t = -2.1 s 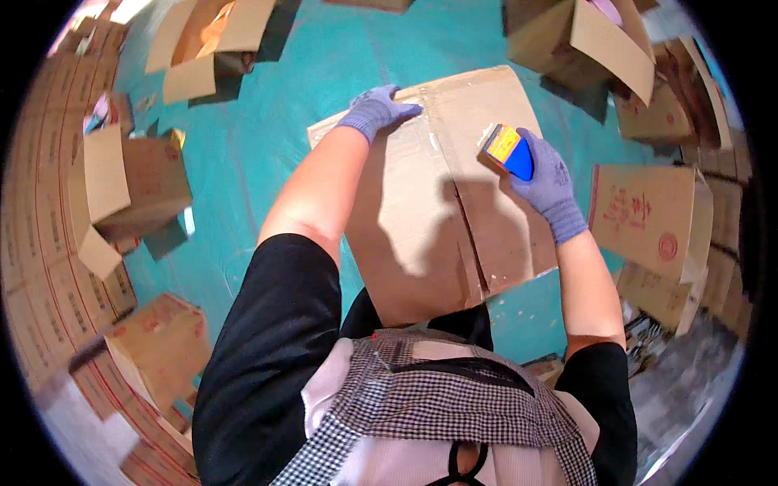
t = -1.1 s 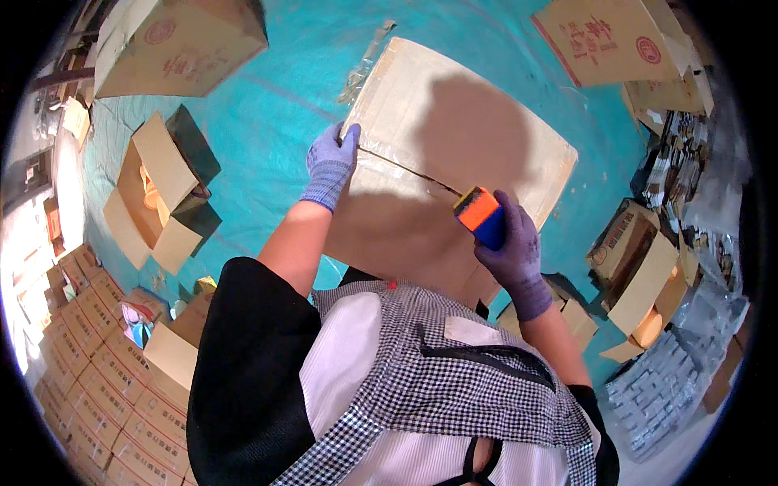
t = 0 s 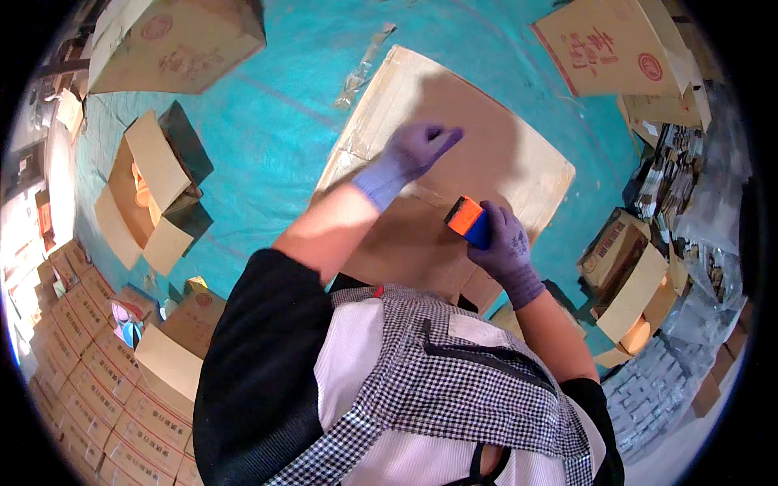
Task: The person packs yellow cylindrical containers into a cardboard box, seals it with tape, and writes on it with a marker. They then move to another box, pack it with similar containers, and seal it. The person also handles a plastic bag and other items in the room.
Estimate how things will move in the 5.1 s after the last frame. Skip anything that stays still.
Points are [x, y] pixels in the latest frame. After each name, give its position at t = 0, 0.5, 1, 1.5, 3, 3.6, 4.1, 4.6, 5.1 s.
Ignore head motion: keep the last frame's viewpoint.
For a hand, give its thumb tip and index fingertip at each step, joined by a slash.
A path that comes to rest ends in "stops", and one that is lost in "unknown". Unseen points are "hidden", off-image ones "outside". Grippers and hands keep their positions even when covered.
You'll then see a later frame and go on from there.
large taped cardboard box: [444, 176] [444, 176] [444, 176] [444, 176] [409, 188] [420, 183] [418, 188] stops
blue and orange tape dispenser: [469, 222] [472, 220] [366, 177] [364, 173] [531, 264] [529, 264] [506, 251] [508, 248] [547, 270]
left hand: [458, 137]/[448, 143] [456, 198]/[457, 203] [296, 124]/[291, 134] [334, 160]/[322, 160] [517, 142]/[511, 120] [485, 279]/[505, 241] [483, 278]/[504, 240] [479, 267]/[496, 226] [333, 172]/[303, 141]
right hand: [477, 242]/[484, 203] [475, 242]/[485, 197] [384, 202]/[378, 146] [380, 196]/[373, 148] [532, 281]/[536, 258] [530, 282]/[536, 261] [487, 250]/[487, 246] [488, 237]/[491, 235] [536, 280]/[564, 261]

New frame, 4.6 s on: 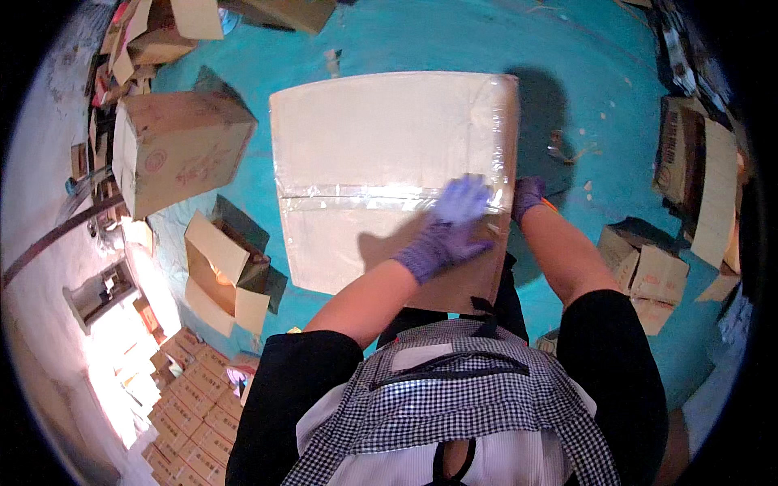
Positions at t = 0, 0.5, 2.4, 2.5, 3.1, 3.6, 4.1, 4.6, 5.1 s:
large taped cardboard box: [391, 188] [400, 186] [368, 190] [368, 190] [388, 195] [394, 192] [403, 181] [397, 178] [392, 181]
blue and orange tape dispenser: [542, 204] [568, 216] [373, 189] [376, 205] [386, 345] [398, 288] [428, 314] [468, 347] [408, 319]
left hand: [481, 242]/[479, 189] [308, 207]/[276, 193] [381, 51]/[383, 42] [373, 48]/[376, 38] [365, 138]/[380, 111] [381, 286]/[418, 283] [375, 224]/[406, 197] [388, 187]/[399, 160] [362, 298]/[393, 286]
right hand: [514, 201]/[518, 197] [560, 233]/[585, 195] [358, 227]/[397, 190] [359, 245]/[397, 212] [372, 359]/[396, 350] [382, 300]/[390, 294] [417, 278]/[416, 269] [445, 357]/[488, 354] [429, 344]/[410, 313]

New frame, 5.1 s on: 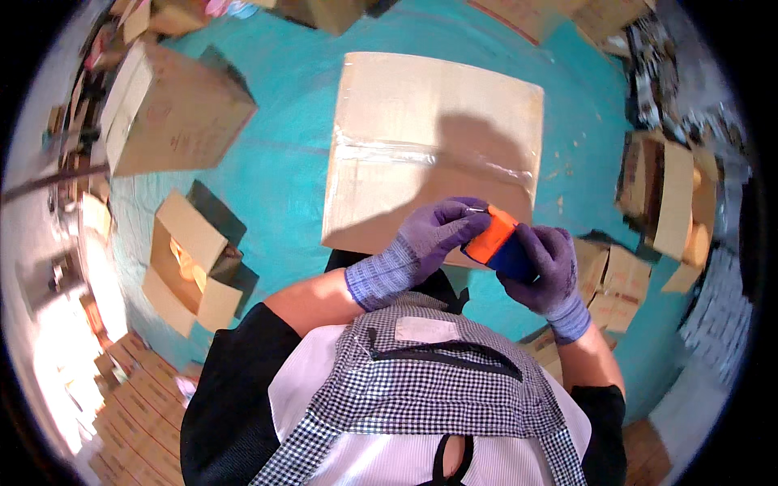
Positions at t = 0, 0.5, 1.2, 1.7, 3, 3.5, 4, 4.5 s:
large taped cardboard box: [432, 158] [432, 158] [432, 158] [437, 170] [438, 160] [431, 163] [454, 159] [454, 159]
blue and orange tape dispenser: [498, 243] [353, 160] [356, 144] [555, 164] [556, 185] [551, 215] [612, 312] [676, 244]
left hand: [473, 214]/[480, 218] [286, 147]/[296, 157] [340, 167]/[325, 172] [341, 160]/[329, 151] [535, 210]/[542, 174] [379, 183]/[344, 162] [411, 162]/[390, 139] [499, 171]/[476, 148]
right hand: [507, 275]/[515, 225] [432, 191]/[398, 139] [425, 178]/[397, 135] [566, 204]/[547, 159] [508, 206]/[509, 190] [535, 218]/[538, 213] [604, 286]/[600, 282] [656, 240]/[658, 229]

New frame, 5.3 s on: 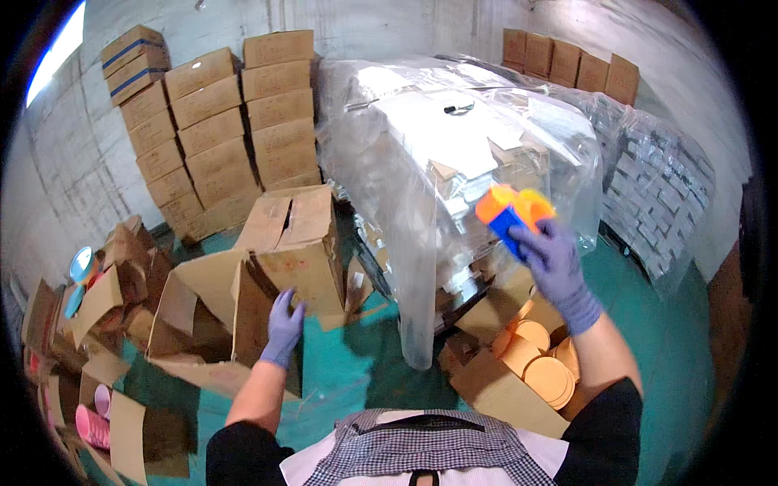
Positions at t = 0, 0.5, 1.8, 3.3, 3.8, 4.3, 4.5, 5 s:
blue and orange tape dispenser: [513, 216] [488, 118] [488, 129] stops
white marker pen: [459, 109] [459, 109] [355, 391] outside outside outside outside hidden
black marker cap: [449, 109] [449, 109] [398, 362] outside outside hidden hidden hidden
left hand: [301, 309]/[290, 294] [419, 156]/[415, 132] [382, 352]/[397, 368] outside outside outside outside outside
right hand: [526, 251]/[516, 232] [513, 136]/[501, 128] [359, 394]/[395, 396] outside outside outside outside outside

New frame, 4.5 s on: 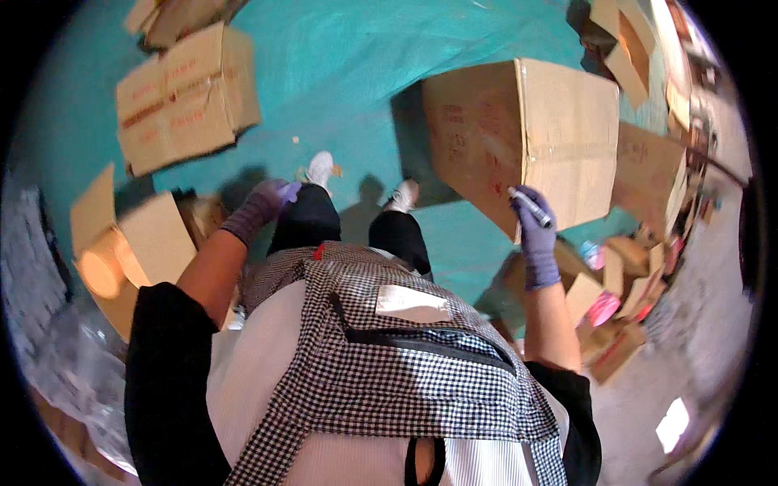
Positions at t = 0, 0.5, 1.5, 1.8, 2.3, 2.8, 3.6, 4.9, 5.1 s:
large taped cardboard box: [523, 146] [523, 146] [523, 146] [523, 146] [523, 146] [523, 146] [523, 146] [538, 128] [510, 112]
white marker pen: [530, 207] [509, 71] [501, 66] [509, 69] [535, 123] [596, 228] [551, 443] hidden hidden
black marker cap: hidden hidden hidden hidden [446, 181] [507, 220] [503, 478] hidden hidden
left hand: [301, 186]/[294, 193] [392, 214]/[391, 225] [413, 213]/[417, 224] [413, 214]/[416, 225] [453, 201]/[445, 177] [532, 261]/[538, 223] [524, 485]/[574, 471] [540, 121]/[530, 109] [444, 79]/[417, 82]
right hand: [517, 198]/[517, 189] [500, 77]/[497, 68] [500, 77]/[505, 73] [508, 78]/[511, 73] [550, 110]/[515, 126] [610, 256]/[582, 245] [546, 410]/[558, 381] [576, 259]/[566, 253] [574, 213]/[580, 208]

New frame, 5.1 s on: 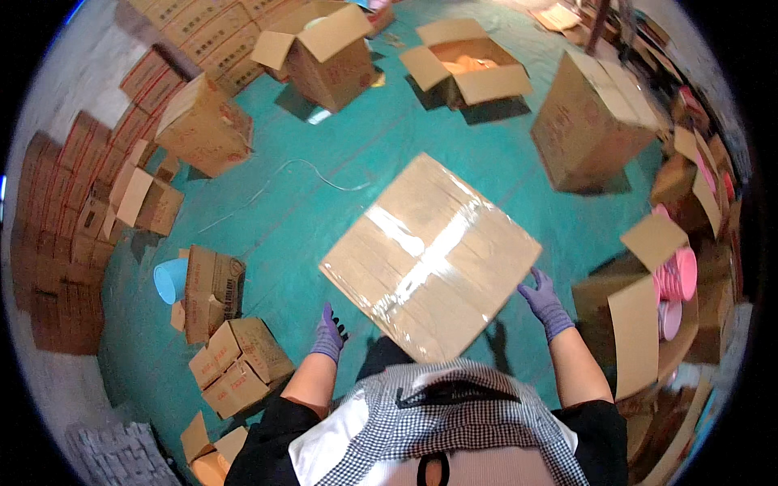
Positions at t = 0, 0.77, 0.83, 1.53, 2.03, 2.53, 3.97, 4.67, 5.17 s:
large taped cardboard box: [430, 255] [467, 253] [468, 243] [427, 196] [419, 198] [459, 148] [492, 129] [489, 134] [472, 117]
crumpled strip of used tape: [532, 259] [532, 259] [532, 259] [532, 259] [532, 259] [532, 259] [532, 259] [479, 319] [463, 217]
left hand: [329, 301]/[333, 307] [357, 189]/[370, 189] [368, 183]/[379, 184] [336, 211]/[343, 218] [315, 221]/[316, 233] [376, 161]/[372, 163] [490, 118]/[493, 100] [491, 106]/[489, 89] [449, 173]/[464, 143]
right hand: [522, 287]/[535, 270] [531, 275]/[561, 266] [529, 278]/[559, 271] [472, 261]/[488, 270] [462, 259]/[480, 265] [507, 196]/[519, 203] [509, 237]/[526, 245] [480, 311]/[479, 316] [485, 221]/[477, 213]

